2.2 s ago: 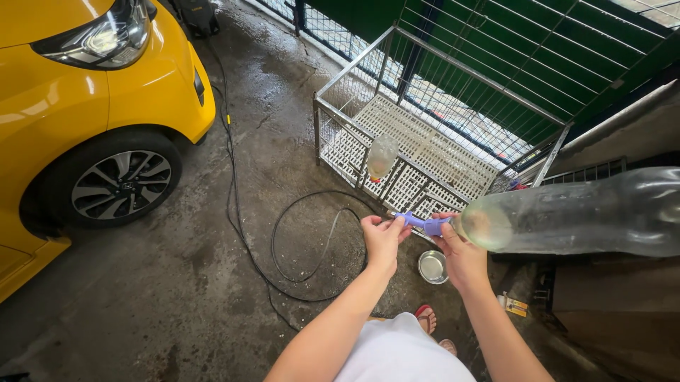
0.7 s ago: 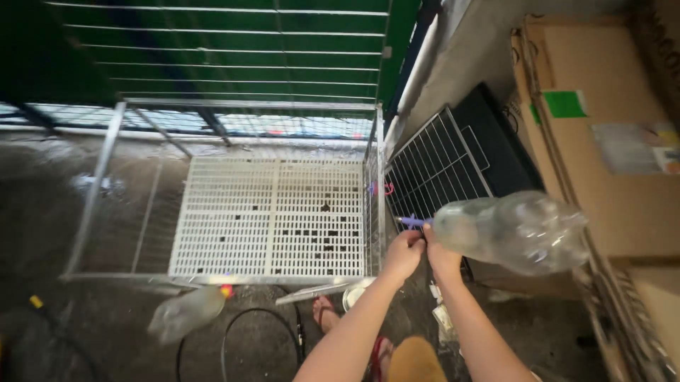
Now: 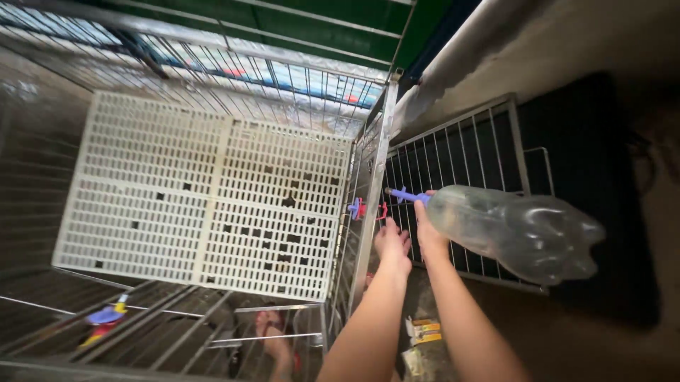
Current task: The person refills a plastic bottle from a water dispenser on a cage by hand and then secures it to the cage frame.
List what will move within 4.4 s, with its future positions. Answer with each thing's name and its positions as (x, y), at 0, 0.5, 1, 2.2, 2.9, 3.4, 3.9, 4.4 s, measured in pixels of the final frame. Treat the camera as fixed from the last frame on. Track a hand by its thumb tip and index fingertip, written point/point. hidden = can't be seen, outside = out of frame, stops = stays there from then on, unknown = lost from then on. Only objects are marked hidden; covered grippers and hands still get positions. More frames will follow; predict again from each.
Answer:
clear plastic bottle with purple nozzle: (508, 228) (483, 209) (494, 201) (453, 205) (455, 193) (449, 176) (429, 154) (452, 157)
left hand: (390, 220)/(394, 224) (387, 211)/(392, 207) (385, 204)/(395, 201) (387, 205)/(403, 197) (405, 238)/(400, 231) (421, 247)/(413, 235) (383, 222)/(376, 216) (379, 203)/(384, 188)
right hand: (417, 203)/(430, 194) (401, 197)/(409, 188) (399, 201)/(406, 190) (388, 202)/(394, 190) (389, 204)/(392, 189) (395, 201)/(405, 181) (384, 203)/(386, 190) (394, 205)/(398, 190)

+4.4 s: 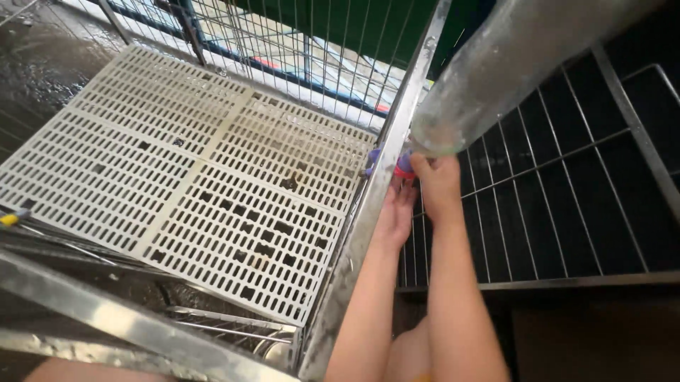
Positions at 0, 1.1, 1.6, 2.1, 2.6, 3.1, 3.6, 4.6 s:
clear plastic bottle with purple nozzle: (505, 66) (515, 65) (518, 74) (525, 73) (517, 68) (512, 62) stops
left hand: (390, 182)/(398, 168) (398, 171)/(403, 158) (409, 182)/(424, 171) (406, 182)/(426, 197) (420, 180)/(429, 187) (410, 181)/(420, 173) (408, 180)/(420, 179) (410, 182)/(420, 187)
right hand: (414, 158)/(422, 136) (419, 164)/(431, 136) (432, 160)/(478, 121) (428, 155)/(465, 123) (413, 159)/(464, 125) (415, 162)/(456, 125) (412, 163)/(456, 125) (411, 167)/(444, 129)

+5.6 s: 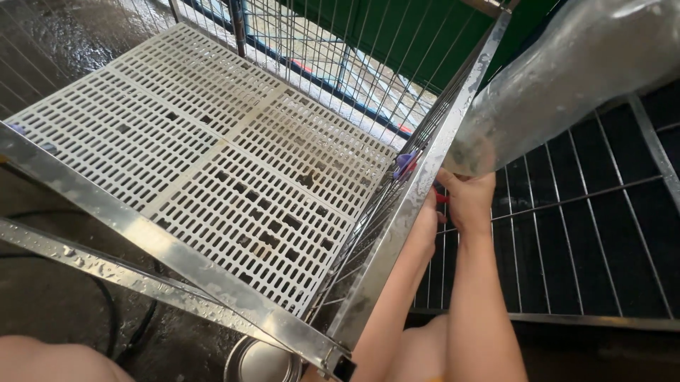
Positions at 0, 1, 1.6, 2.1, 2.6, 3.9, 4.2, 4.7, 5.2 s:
clear plastic bottle with purple nozzle: (547, 81) (536, 77) (537, 81) (525, 80) (533, 85) stops
left hand: (429, 186)/(435, 183) (417, 198)/(419, 187) (513, 212)/(511, 202) (410, 161)/(409, 150) (417, 166)/(408, 162) (415, 150)/(408, 168) (417, 159)/(413, 167) (417, 162)/(412, 155) (418, 160)/(403, 162)
right hand: (436, 168)/(466, 136) (424, 176)/(433, 166) (446, 191)/(443, 188) (428, 169)/(438, 162) (423, 162)/(440, 158) (418, 164)/(434, 157) stops

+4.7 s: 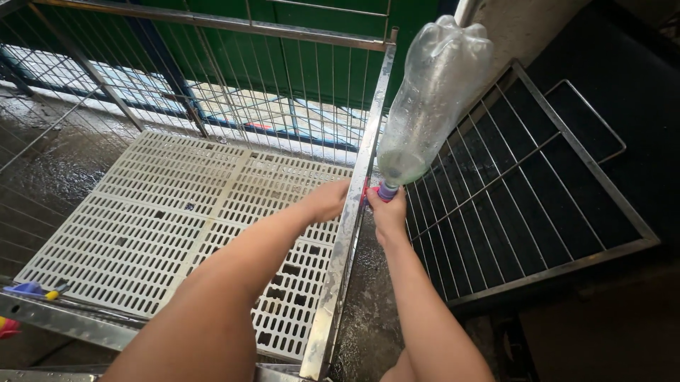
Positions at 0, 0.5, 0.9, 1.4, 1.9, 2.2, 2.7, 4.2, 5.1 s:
clear plastic bottle with purple nozzle: (429, 101) (433, 101) (429, 101) (426, 100) (426, 100) (429, 100) (426, 98) (421, 82) (428, 88)
left hand: (363, 194)/(362, 186) (367, 189)/(359, 193) (364, 191)/(362, 189) (364, 186)/(360, 197) (355, 196)/(361, 182) (359, 199)/(363, 184) (349, 196)/(347, 193) (370, 168)/(378, 179) (358, 170)/(358, 179)
right hand: (370, 191)/(382, 182) (371, 191)/(384, 182) (370, 191)/(384, 181) (369, 191)/(383, 180) (369, 192)/(382, 182) (369, 191)/(381, 181) (368, 192)/(380, 183) (370, 191)/(388, 167) (382, 196)/(392, 178)

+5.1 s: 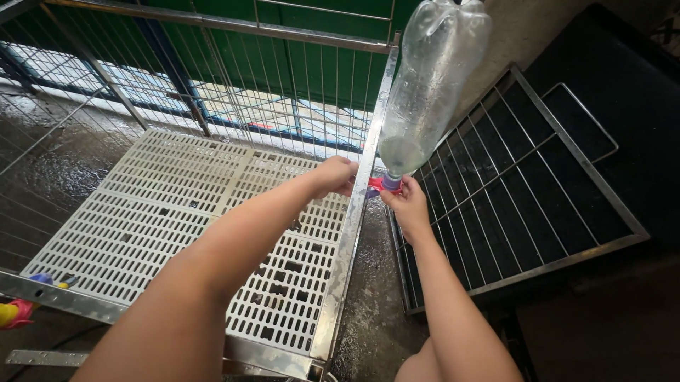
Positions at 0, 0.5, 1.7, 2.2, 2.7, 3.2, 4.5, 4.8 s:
clear plastic bottle with purple nozzle: (429, 87) (420, 98) (427, 81) (430, 83) (435, 82) stops
left hand: (360, 166)/(360, 176) (367, 186)/(367, 185) (376, 177)/(375, 171) (377, 191)/(379, 169) (372, 193)/(373, 164) (370, 195)/(370, 164) (369, 191)/(374, 162) (373, 192)/(385, 167)
right hand: (384, 192)/(394, 175) (381, 195)/(390, 181) (385, 185)/(389, 169) (384, 181)/(387, 168) (383, 178)/(390, 161) (383, 178)/(389, 162) (391, 192)/(398, 169) (384, 192)/(385, 176)

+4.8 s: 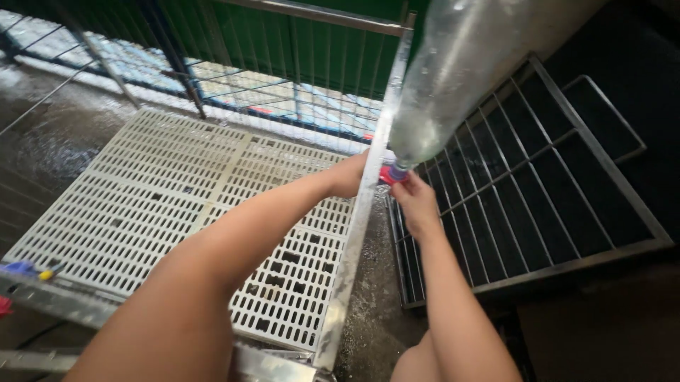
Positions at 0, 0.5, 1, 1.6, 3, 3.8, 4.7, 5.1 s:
clear plastic bottle with purple nozzle: (455, 74) (454, 78) (446, 83) (455, 88) (448, 82) (447, 81) (446, 89) (447, 89)
left hand: (383, 185)/(397, 158) (375, 190)/(388, 156) (382, 189)/(399, 163) (379, 188)/(384, 162) (365, 180)/(363, 171) (372, 174)/(370, 185) (379, 184)/(378, 169) (375, 179)/(375, 169)
right hand: (394, 185)/(395, 169) (380, 181)/(396, 164) (380, 184)/(394, 166) (396, 176)/(395, 169) stops

